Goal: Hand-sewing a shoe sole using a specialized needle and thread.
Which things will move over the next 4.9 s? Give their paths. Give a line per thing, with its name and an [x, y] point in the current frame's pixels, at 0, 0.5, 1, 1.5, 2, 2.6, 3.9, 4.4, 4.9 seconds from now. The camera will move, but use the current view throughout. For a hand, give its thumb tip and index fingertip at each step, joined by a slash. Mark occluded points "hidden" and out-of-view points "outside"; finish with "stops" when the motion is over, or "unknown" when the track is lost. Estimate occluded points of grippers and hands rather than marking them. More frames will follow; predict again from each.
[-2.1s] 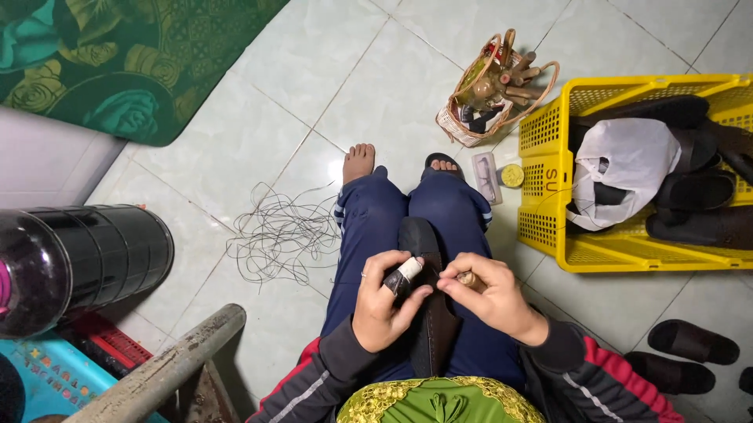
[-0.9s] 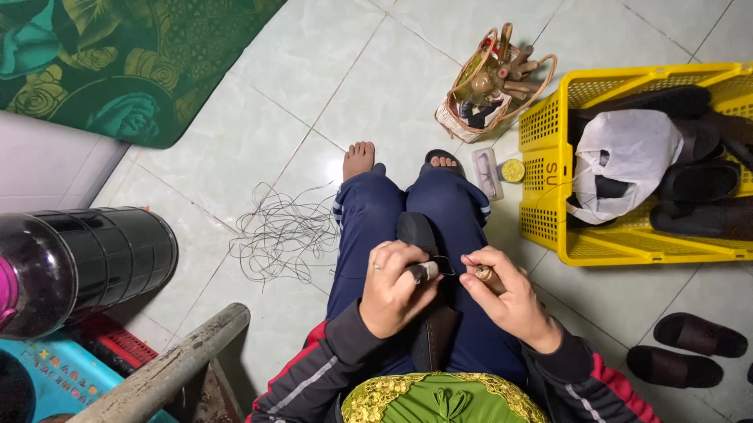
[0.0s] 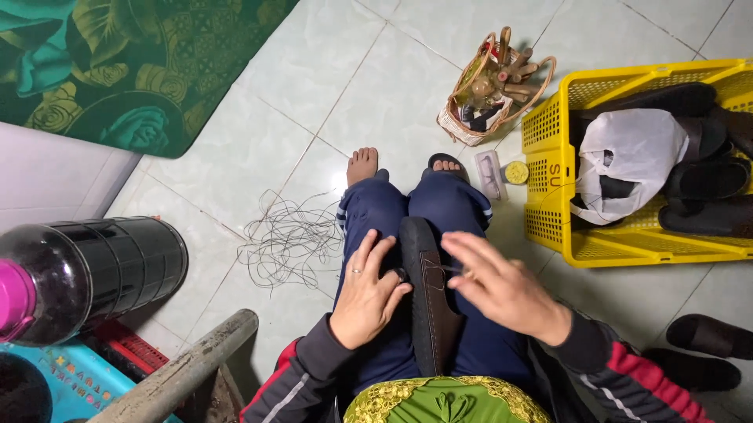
wooden-handled sewing awl: [466, 273] [472, 275] [460, 243] [460, 247] [434, 247] [430, 250] hidden [463, 288] [455, 265]
black stitching thread: [432, 273] [410, 222] hidden hidden hidden hidden [429, 244] [429, 257] [427, 258]
left hand: [410, 285]/[395, 284] [366, 180]/[401, 190] [324, 180]/[318, 163] [414, 264]/[406, 218] [417, 265]/[404, 221] [378, 233]/[386, 225] [396, 259]/[392, 233] [396, 287]/[381, 252] [424, 273]/[415, 276]
right hand: [454, 281]/[445, 243] [450, 277]/[446, 274] [457, 258]/[445, 234] [464, 253]/[436, 242] [439, 252]/[433, 244] [431, 258]/[424, 246] [527, 217]/[458, 228] [453, 300]/[440, 273] [456, 270]/[444, 260]

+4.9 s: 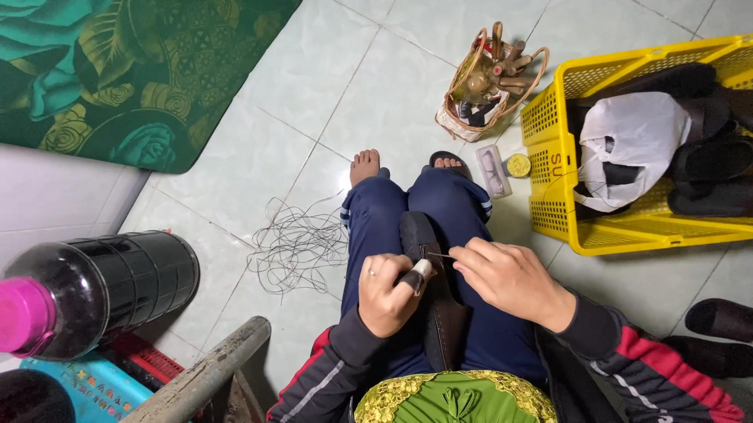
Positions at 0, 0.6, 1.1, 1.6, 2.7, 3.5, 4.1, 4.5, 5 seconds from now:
wooden-handled sewing awl: [459, 257] [490, 241] [458, 261] [465, 238] [467, 256] [433, 247] hidden hidden hidden
black stitching thread: [431, 253] [432, 266] [427, 244] [392, 201] hidden hidden hidden hidden [455, 255]
left hand: [428, 268]/[420, 271] [416, 275]/[394, 285] [374, 227]/[407, 235] [357, 140]/[388, 153] [424, 275]/[409, 216] [420, 271]/[404, 215] [388, 266]/[399, 262] [412, 266]/[407, 262] [428, 271]/[406, 226]
right hand: [460, 263]/[447, 254] [495, 244]/[471, 212] [458, 255]/[440, 252] [445, 242]/[429, 248] [474, 262]/[437, 246] [439, 256]/[424, 245] [438, 263]/[430, 241] [432, 257]/[422, 244] [515, 284]/[468, 253]

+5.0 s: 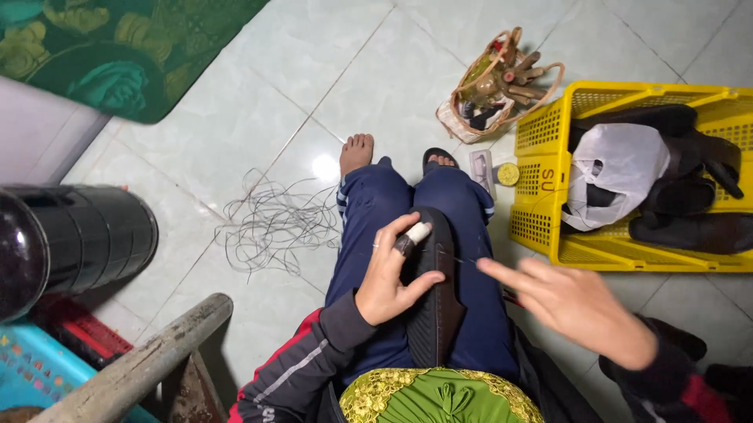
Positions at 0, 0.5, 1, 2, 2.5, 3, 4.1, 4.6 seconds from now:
wooden-handled sewing awl: hidden [483, 276] [460, 273] [446, 314] [445, 307] [450, 307] [531, 273] [512, 274]
black stitching thread: [465, 260] [446, 258] [439, 257] [382, 239] [410, 255] [394, 267] hidden hidden
left hand: [442, 275]/[426, 225] [441, 272]/[425, 229] [437, 278]/[425, 238] [352, 229]/[345, 240] [410, 263]/[393, 261] [329, 264]/[368, 279] [315, 277]/[323, 259] [415, 252]/[410, 219]
right hand: [522, 296]/[481, 260] [454, 271]/[459, 272] [462, 273]/[451, 259] [450, 306]/[438, 303] [447, 300]/[437, 302] [451, 302]/[443, 307] [519, 276]/[523, 260] [510, 282]/[512, 289]

